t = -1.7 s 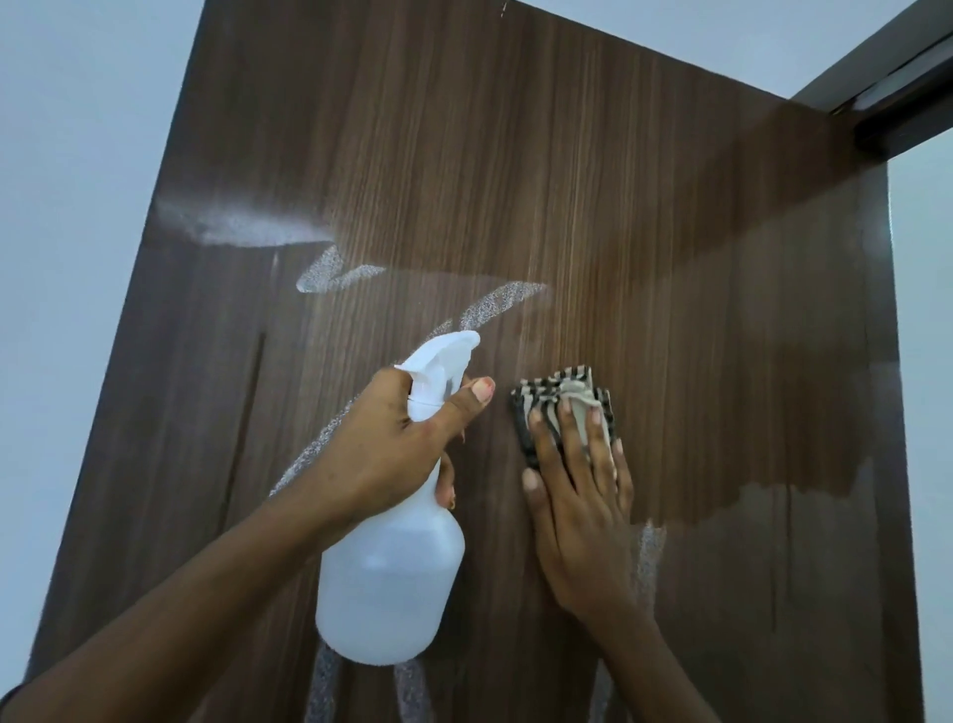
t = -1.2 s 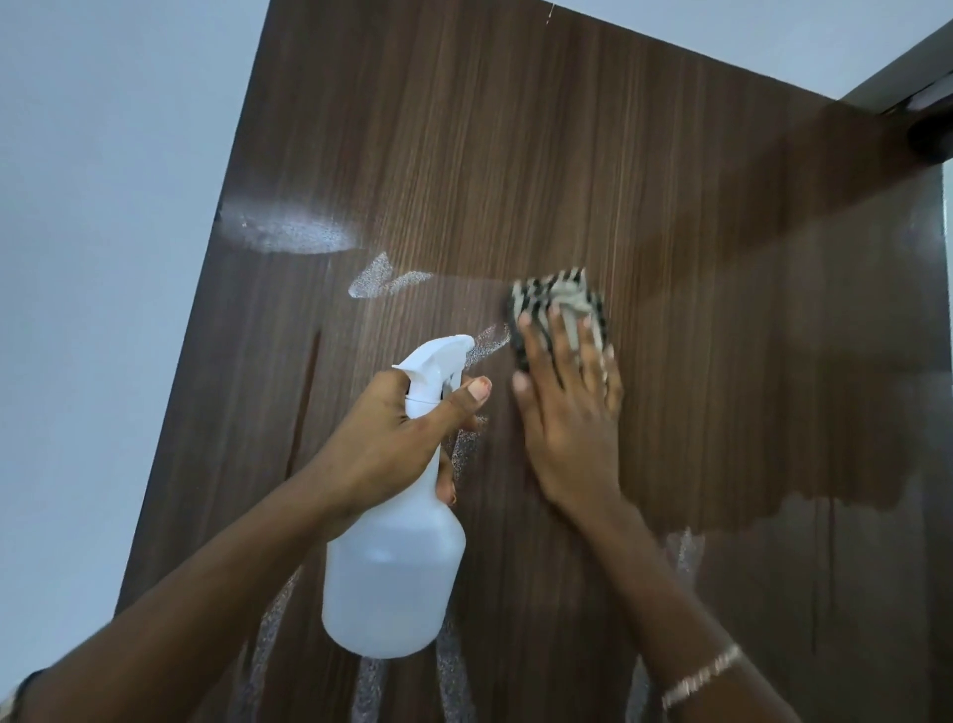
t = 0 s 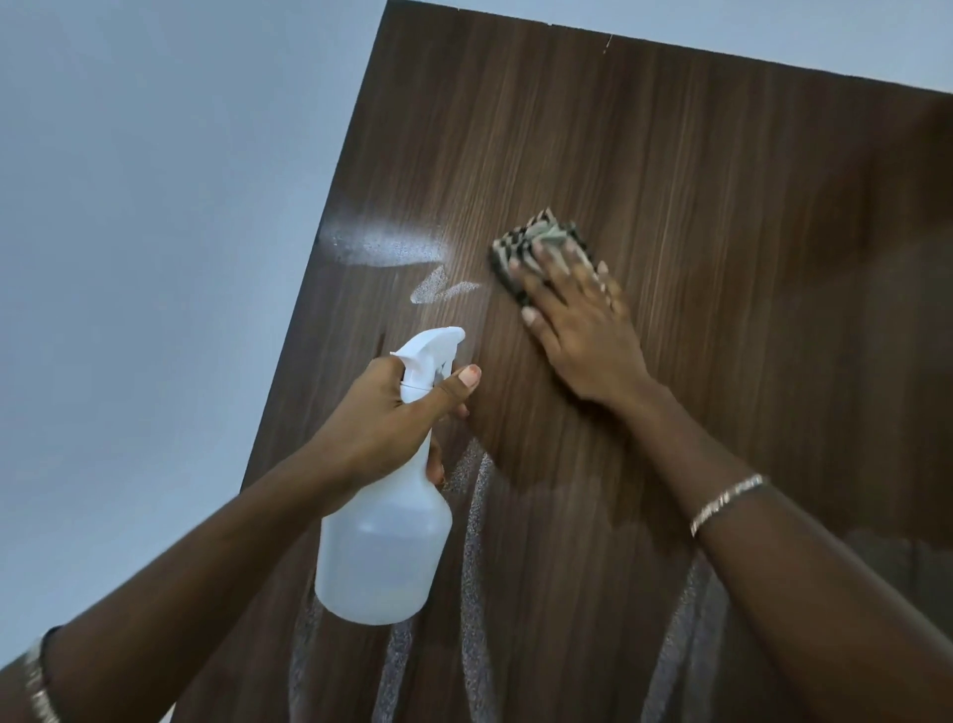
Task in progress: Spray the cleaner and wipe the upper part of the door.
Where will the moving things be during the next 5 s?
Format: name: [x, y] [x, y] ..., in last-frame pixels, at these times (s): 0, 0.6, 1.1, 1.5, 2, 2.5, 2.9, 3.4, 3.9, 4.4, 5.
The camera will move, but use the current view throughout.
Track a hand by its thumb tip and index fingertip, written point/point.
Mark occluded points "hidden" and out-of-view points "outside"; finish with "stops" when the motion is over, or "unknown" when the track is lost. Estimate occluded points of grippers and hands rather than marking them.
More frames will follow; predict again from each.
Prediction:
white spray bottle: [393, 504] [329, 523] [238, 478] [204, 462] [148, 459] [122, 465] [101, 489] [126, 497] [130, 506] [201, 522] [370, 573]
black and white checked cloth: [539, 258] [459, 380] [395, 375] [437, 209] [323, 377] [298, 309] [293, 381] [480, 369] [516, 375] [413, 379] [508, 414]
left hand: [472, 367]/[463, 364] [420, 378]/[422, 384] [324, 348]/[337, 334] [278, 348]/[298, 353] [231, 334]/[247, 361] [202, 336]/[229, 354] [177, 358]/[216, 375] [208, 378]/[227, 392] [210, 385]/[238, 412] [286, 399]/[313, 367] [436, 432]/[458, 468]
right hand: [532, 311]/[524, 261] [458, 436]/[430, 392] [385, 439]/[365, 387] [431, 257]/[431, 209] [328, 429]/[305, 389] [295, 373]/[281, 318] [273, 440]/[274, 386] [429, 394]/[471, 358] [477, 412]/[510, 372] [392, 430]/[401, 378] [484, 469]/[492, 419]

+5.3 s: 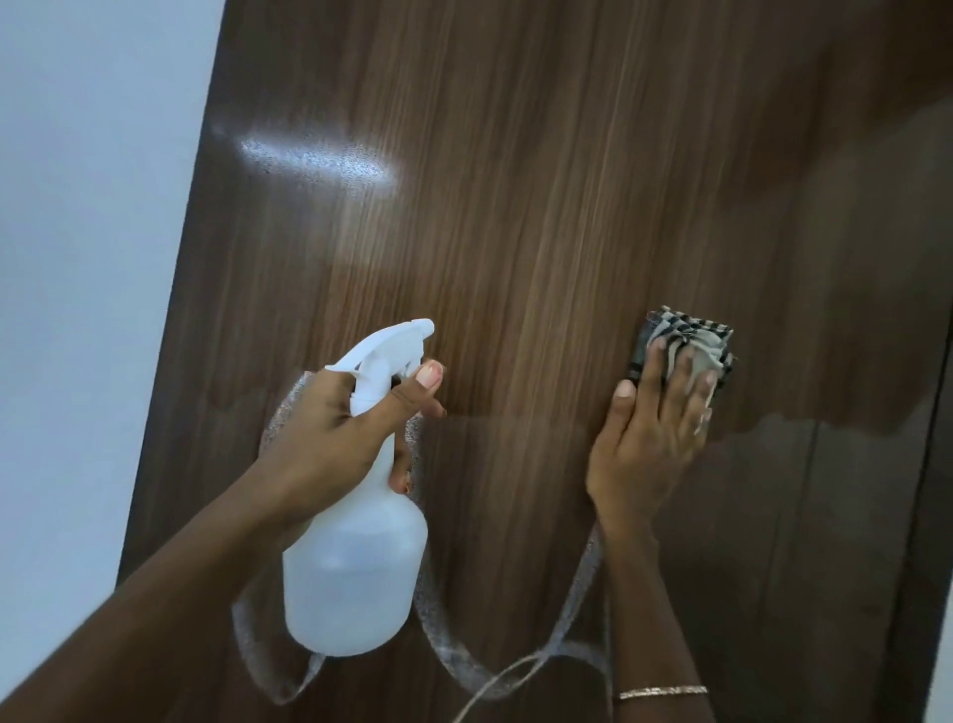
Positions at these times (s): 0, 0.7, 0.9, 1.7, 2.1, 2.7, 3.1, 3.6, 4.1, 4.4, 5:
white spray bottle: [360, 517] [535, 552] [552, 547] [644, 551] [674, 545] [734, 551] [706, 605] [735, 699] [719, 689] [712, 683] [676, 672]
black and white checked cloth: [683, 352] [768, 369] [649, 347] [767, 395] [911, 410] [915, 389] [894, 468] [892, 517] [893, 457] [757, 495] [842, 512]
left hand: [429, 368]/[447, 394] [597, 409]/[593, 436] [616, 408]/[603, 411] [710, 425]/[692, 416] [747, 427]/[725, 438] [806, 434]/[790, 442] [773, 489]/[742, 457] [808, 579]/[777, 561] [778, 572]/[750, 558] [764, 550]/[746, 499] [727, 550]/[703, 515]
right hand: [638, 389]/[672, 351] [718, 402]/[755, 365] [603, 391]/[628, 341] [732, 438]/[753, 389] [859, 442]/[889, 401] [869, 433]/[900, 387] [847, 503]/[870, 454] [851, 554]/[883, 514] [842, 484]/[874, 451] [713, 541]/[732, 492] [799, 528]/[826, 498]

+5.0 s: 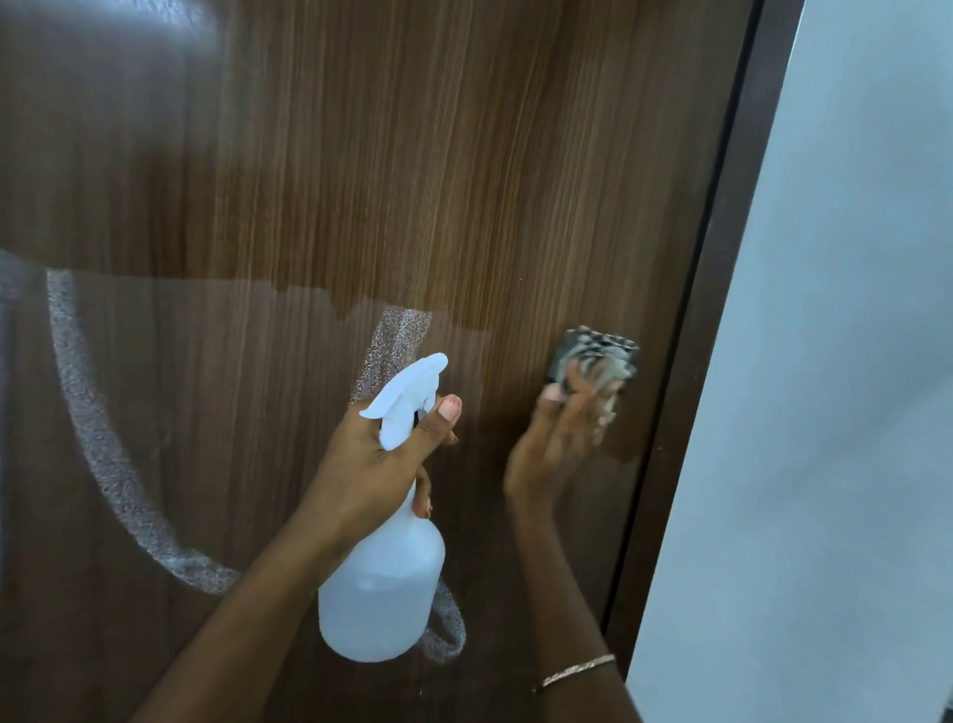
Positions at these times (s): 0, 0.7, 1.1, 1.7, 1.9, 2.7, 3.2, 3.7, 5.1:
white spray bottle: [390, 535] [347, 552] [298, 569] [187, 573] [158, 572] outside outside outside outside
black and white checked cloth: [594, 367] [478, 320] [566, 340] [543, 339] [340, 305] [333, 295] [202, 326] [152, 370] outside
left hand: [449, 406]/[448, 378] [406, 413]/[403, 369] [365, 425]/[365, 371] [277, 416]/[285, 356] [259, 407]/[273, 355] [80, 413]/[110, 365] outside outside outside
right hand: [555, 385]/[586, 356] [440, 358]/[490, 317] [530, 359]/[577, 340] [504, 354]/[556, 336] [295, 355]/[344, 304] [307, 348]/[345, 289] [152, 381]/[185, 317] [107, 430]/[135, 358] outside

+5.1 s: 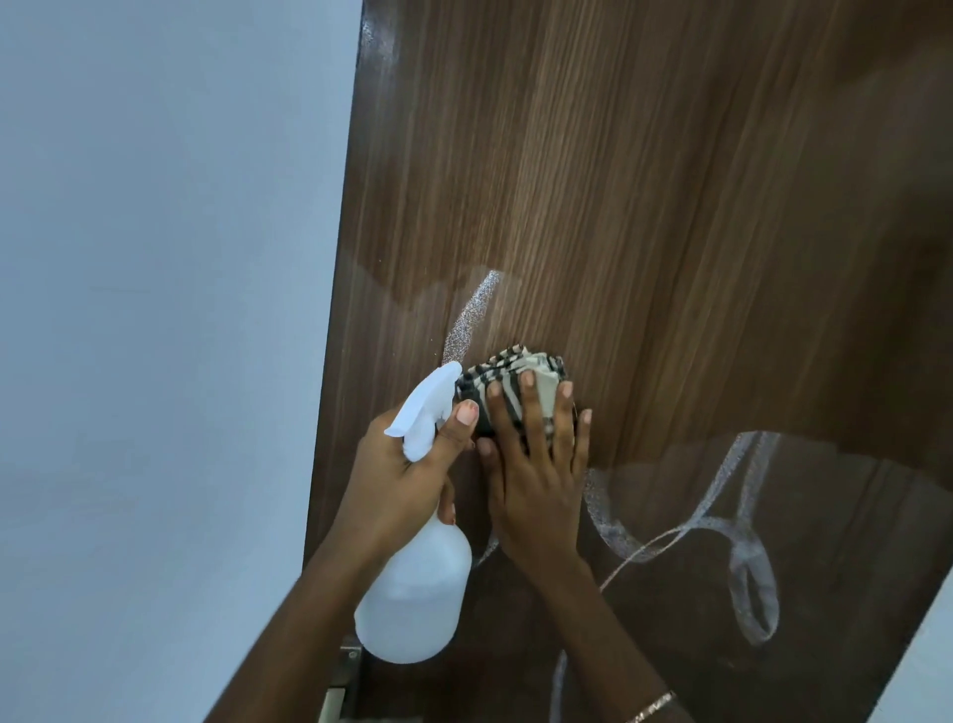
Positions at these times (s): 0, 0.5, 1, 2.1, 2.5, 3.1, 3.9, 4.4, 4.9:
white spray bottle: [418, 540] [394, 531] [366, 542] [254, 546] [251, 553] [239, 586] [298, 596] [395, 597] [546, 603]
black and white checked cloth: [515, 391] [495, 302] [473, 210] [356, 354] [379, 232] [482, 398] [433, 396] [635, 417] [742, 435]
left hand: [463, 411]/[465, 425] [440, 406]/[435, 398] [405, 411]/[397, 401] [297, 389]/[306, 405] [295, 401]/[302, 410] [292, 430]/[291, 429] [346, 451]/[341, 430] [444, 463]/[427, 455] [571, 471]/[561, 467]
right hand: [485, 438]/[501, 387] [464, 360]/[490, 303] [448, 259]/[465, 198] [340, 402]/[338, 347] [347, 288]/[368, 223] [424, 420]/[474, 384] [384, 434]/[426, 386] [581, 439]/[631, 415] [697, 467]/[738, 436]

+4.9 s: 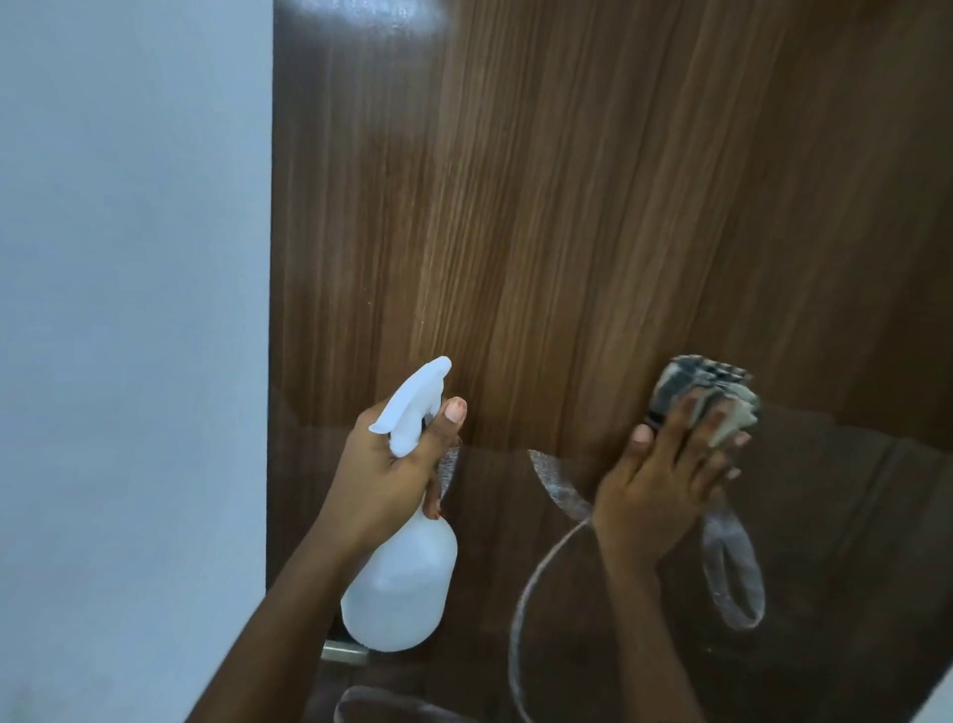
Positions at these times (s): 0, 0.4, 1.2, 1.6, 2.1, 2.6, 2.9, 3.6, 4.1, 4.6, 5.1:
white spray bottle: [405, 532] [527, 555] [690, 586] [707, 597] [770, 594] [803, 603] [822, 618] [816, 652] [832, 683] [823, 711] [796, 699]
black and white checked cloth: [704, 398] [585, 391] [749, 414] [830, 435] outside outside outside outside [936, 625] outside [905, 551]
left hand: [459, 413]/[437, 405] [578, 432]/[558, 395] [723, 467]/[693, 433] [762, 484]/[712, 453] [824, 494]/[780, 464] [861, 509]/[817, 503] [880, 528]/[852, 515] [868, 557]/[838, 538] [887, 583]/[850, 563] [884, 604]/[829, 555] [854, 595]/[803, 559]
right hand: [652, 431]/[702, 400] [555, 438]/[577, 390] [720, 463]/[745, 414] [769, 467]/[812, 427] [933, 511]/outside outside [898, 590]/[949, 553] [919, 505]/outside outside/[948, 603] outside/[950, 648] [908, 536]/outside

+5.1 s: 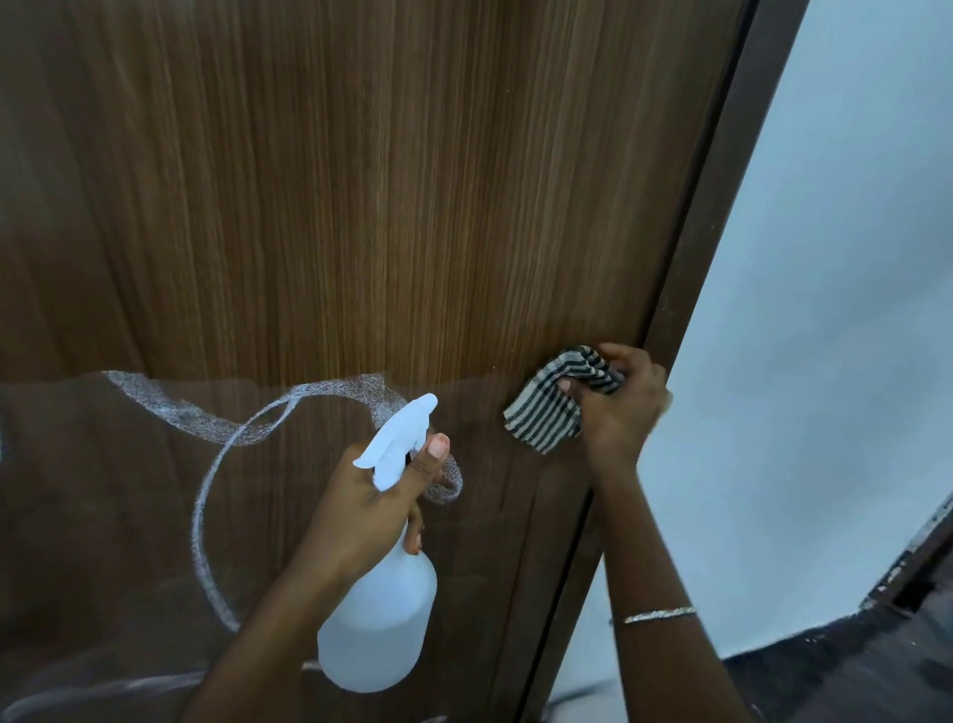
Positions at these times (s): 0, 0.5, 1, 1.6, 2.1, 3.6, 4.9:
white spray bottle: [384, 566] [388, 558] [402, 537] [385, 536] [379, 539] [245, 601] [7, 658]
black and white checked cloth: [560, 397] [616, 356] [571, 378] [633, 415] [514, 385] [403, 294] [271, 299]
left hand: [437, 451]/[429, 426] [458, 453]/[453, 443] [456, 435]/[458, 414] [433, 434]/[437, 417] [423, 438]/[424, 426] [288, 477]/[292, 464] [88, 496]/[98, 492]
right hand: [561, 382]/[601, 356] [580, 353]/[626, 339] [533, 386]/[573, 358] [612, 419]/[630, 397] [474, 411]/[494, 367] [360, 336]/[357, 282] [233, 354]/[209, 294]

